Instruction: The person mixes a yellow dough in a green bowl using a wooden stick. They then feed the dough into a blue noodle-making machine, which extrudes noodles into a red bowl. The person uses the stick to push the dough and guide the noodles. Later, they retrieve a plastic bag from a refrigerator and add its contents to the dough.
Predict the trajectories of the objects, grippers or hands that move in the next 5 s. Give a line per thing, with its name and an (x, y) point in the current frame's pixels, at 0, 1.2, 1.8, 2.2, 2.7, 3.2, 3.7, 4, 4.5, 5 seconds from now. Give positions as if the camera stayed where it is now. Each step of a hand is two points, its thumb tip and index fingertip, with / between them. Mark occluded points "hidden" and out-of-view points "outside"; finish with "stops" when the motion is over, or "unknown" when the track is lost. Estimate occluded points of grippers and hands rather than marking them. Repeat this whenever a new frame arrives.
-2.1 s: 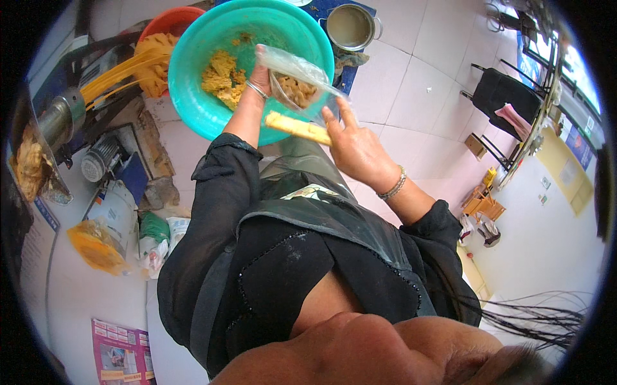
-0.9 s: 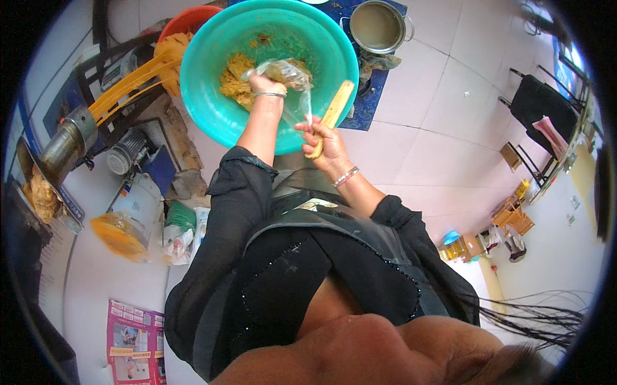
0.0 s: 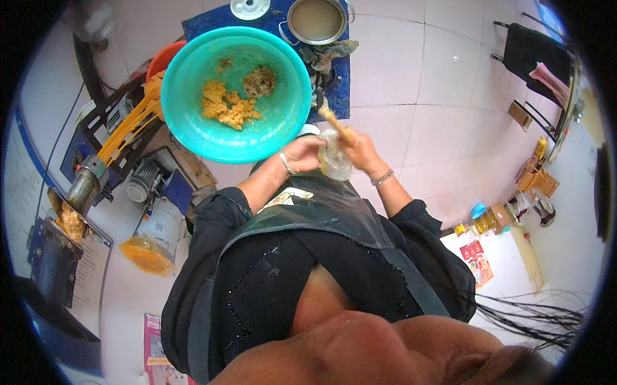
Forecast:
wooden stick: (336, 125) (190, 111) (75, 214) (71, 206) (70, 202) (71, 207) (71, 204) (73, 211) (79, 206) (67, 205)
clear plastic bag: (335, 158) hidden (344, 68) stops
pile of brown dough scraps: (259, 82) (247, 101) (226, 134) stops
left hand: (321, 139)/(334, 136) (256, 117)/(245, 101) (96, 209)/(76, 218) (92, 195)/(72, 203) (99, 218)/(79, 223) (100, 222)/(81, 230) (160, 206)/(138, 200) (172, 198)/(159, 188) (191, 183)/(188, 172) (192, 180)/(192, 170)
right hand: (342, 142)/(340, 138) (229, 129)/(204, 111) (92, 207)/(73, 207) (87, 202)/(68, 197) (87, 199)/(70, 191) (83, 202)/(68, 198) (82, 202)/(68, 198) (83, 207)/(68, 203) (98, 201)/(76, 198) (84, 206)/(69, 197)

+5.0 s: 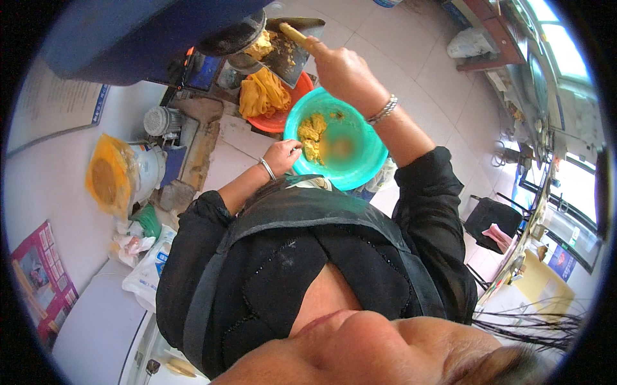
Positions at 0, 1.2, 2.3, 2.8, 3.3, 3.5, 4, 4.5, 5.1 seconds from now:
wooden stick: (302, 40) (385, 141) (374, 139) (362, 133) (367, 87) (355, 74) (316, 46) (313, 55) (298, 42)
handful of brown dough scraps: hidden hidden (341, 148) (348, 153) (304, 61) (296, 53) (277, 36) (279, 38) (273, 32)
left hand: (300, 151)/(301, 146) (350, 145)/(340, 141) (341, 141)/(340, 141) (352, 148)/(352, 148) (326, 64)/(324, 61) (300, 40)/(291, 22) (317, 78)/(296, 45) (306, 72)/(282, 48) (309, 69)/(278, 41)
right hand: (319, 63)/(310, 43) (390, 156)/(391, 144) (372, 153)/(372, 148) (364, 146)/(366, 141) (375, 112)/(373, 101) (367, 100)/(364, 89) (338, 68)/(331, 50) (342, 69)/(331, 52) (328, 56)/(316, 41)

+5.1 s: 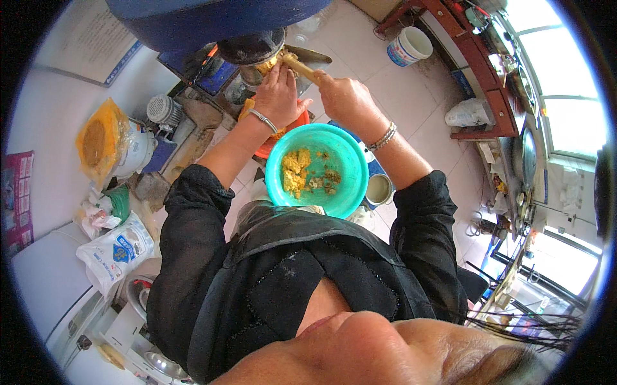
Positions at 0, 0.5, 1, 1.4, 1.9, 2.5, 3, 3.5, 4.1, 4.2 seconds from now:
wooden stick: (305, 71) (299, 70) (304, 65) (293, 68) (297, 68) (320, 84) (298, 69) (315, 70) (286, 72) (284, 70)
left hand: (307, 100)/(288, 67) (308, 97)/(290, 66) (281, 93)/(262, 69) (284, 94)/(262, 70) (282, 91)/(258, 67) (305, 99)/(276, 67) (299, 89)/(280, 65) (299, 99)/(274, 67) (294, 102)/(278, 78) (294, 102)/(278, 77)
right hand: (326, 90)/(320, 75) (319, 89)/(317, 77) (321, 86)/(320, 75) (308, 89)/(305, 73) (306, 78)/(303, 70) (332, 97)/(327, 86) (308, 99)/(312, 76) (330, 92)/(328, 74) (295, 98)/(299, 77) (295, 97)/(297, 76)

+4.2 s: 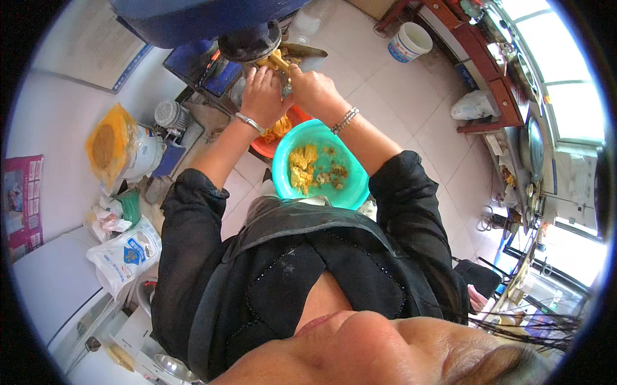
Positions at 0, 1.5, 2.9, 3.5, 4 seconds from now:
wooden stick: (283, 65) (382, 167) (340, 166) (311, 83) (287, 74)
handful of brown dough scraps: hidden hidden (326, 181) (297, 128) (278, 121)
left hand: (295, 95)/(278, 73) (331, 176)/(334, 168) (328, 190)/(330, 186) (304, 131)/(309, 120) (285, 116)/(287, 110)
right hand: (295, 90)/(296, 71) (388, 182)/(389, 173) (345, 180)/(344, 176) (335, 107)/(328, 87) (306, 99)/(294, 76)

